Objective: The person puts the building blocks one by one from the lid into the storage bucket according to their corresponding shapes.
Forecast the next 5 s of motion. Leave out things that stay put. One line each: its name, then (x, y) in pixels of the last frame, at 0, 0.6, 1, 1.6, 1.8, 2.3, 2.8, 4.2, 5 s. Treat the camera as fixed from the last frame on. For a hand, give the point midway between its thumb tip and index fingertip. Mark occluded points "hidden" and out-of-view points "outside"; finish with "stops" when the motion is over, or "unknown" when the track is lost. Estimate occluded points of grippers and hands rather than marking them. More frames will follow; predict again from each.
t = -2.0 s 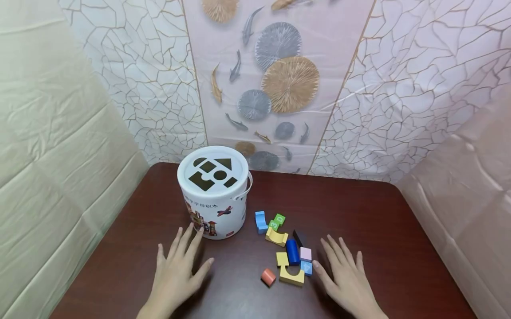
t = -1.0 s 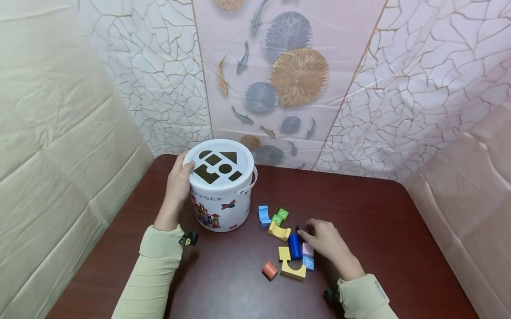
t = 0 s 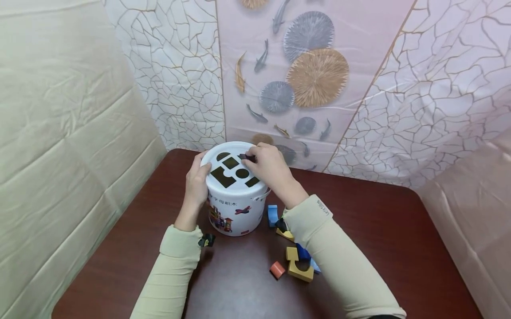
yellow arch block: (285, 234) (285, 234) (284, 230) (280, 229) (282, 225) (292, 176) (220, 166) (220, 171) hidden
right hand: (250, 157) (288, 182) (291, 236) (287, 235) (288, 230) (294, 182) (230, 175) (226, 177) (287, 179)

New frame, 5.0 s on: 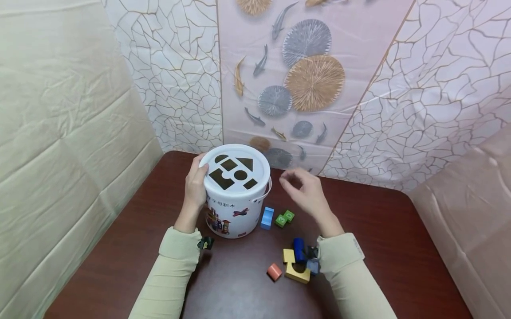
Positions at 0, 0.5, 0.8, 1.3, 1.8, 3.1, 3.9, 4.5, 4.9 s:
green number block: (289, 215) (290, 216) (291, 210) (251, 155) (253, 177) (252, 178) hidden hidden hidden
right hand: (285, 181) (293, 217) (294, 210) (254, 158) (253, 177) (252, 180) (254, 179) (287, 225) (295, 228)

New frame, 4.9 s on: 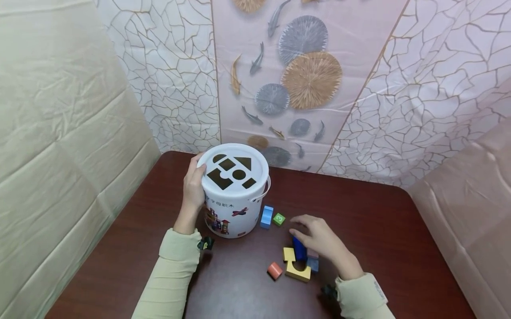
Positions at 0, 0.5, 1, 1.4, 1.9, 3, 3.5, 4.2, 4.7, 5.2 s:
green number block: (279, 219) (278, 219) (267, 179) (245, 177) (247, 180) (245, 181) (246, 180) hidden hidden hidden
yellow arch block: (298, 273) (293, 267) (288, 270) stops
right hand: (294, 226) (281, 218) (271, 180) (250, 179) (252, 182) (251, 181) (251, 179) (281, 184) (302, 230) (310, 246)

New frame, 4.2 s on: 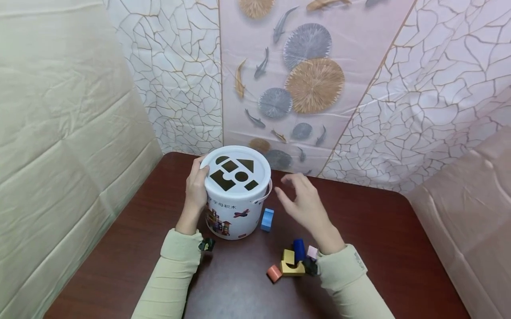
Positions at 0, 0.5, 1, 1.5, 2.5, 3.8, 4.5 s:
pink cube block: (312, 253) (312, 253) (312, 251) (313, 247) (232, 162) (231, 165) hidden
right hand: (283, 186) (302, 232) (311, 248) (313, 244) (231, 160) stops

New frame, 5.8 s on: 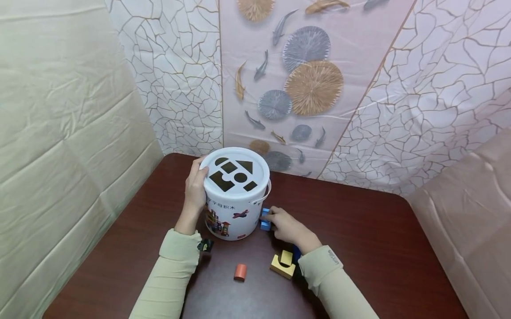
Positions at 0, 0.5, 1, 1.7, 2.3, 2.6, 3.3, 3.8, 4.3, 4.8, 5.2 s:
light blue arch block: (265, 220) (271, 216) (275, 221) (277, 215) (278, 215) (281, 204) (283, 191) (268, 165) (212, 173) (210, 175) hidden
orange cylinder block: (240, 272) (212, 266) (191, 261) (162, 255) hidden hidden hidden hidden hidden hidden hidden
left hand: (214, 162) (215, 162) (214, 162) (189, 176) (202, 165) (211, 168) stops
right hand: (272, 222) (272, 224) (279, 224) (283, 217) (284, 218) (286, 207) (289, 193) (274, 171) (222, 181) (224, 178) (218, 182)

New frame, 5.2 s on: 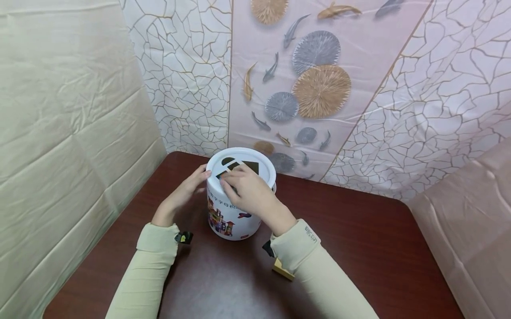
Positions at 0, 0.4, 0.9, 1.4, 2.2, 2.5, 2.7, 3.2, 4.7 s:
orange cylinder block: hidden hidden hidden (181, 257) (244, 184) (257, 170) (257, 168) (251, 170) hidden
right hand: (226, 181) (210, 222) (173, 253) (189, 259) (244, 186) (254, 170) (254, 168) (252, 169) (293, 233)

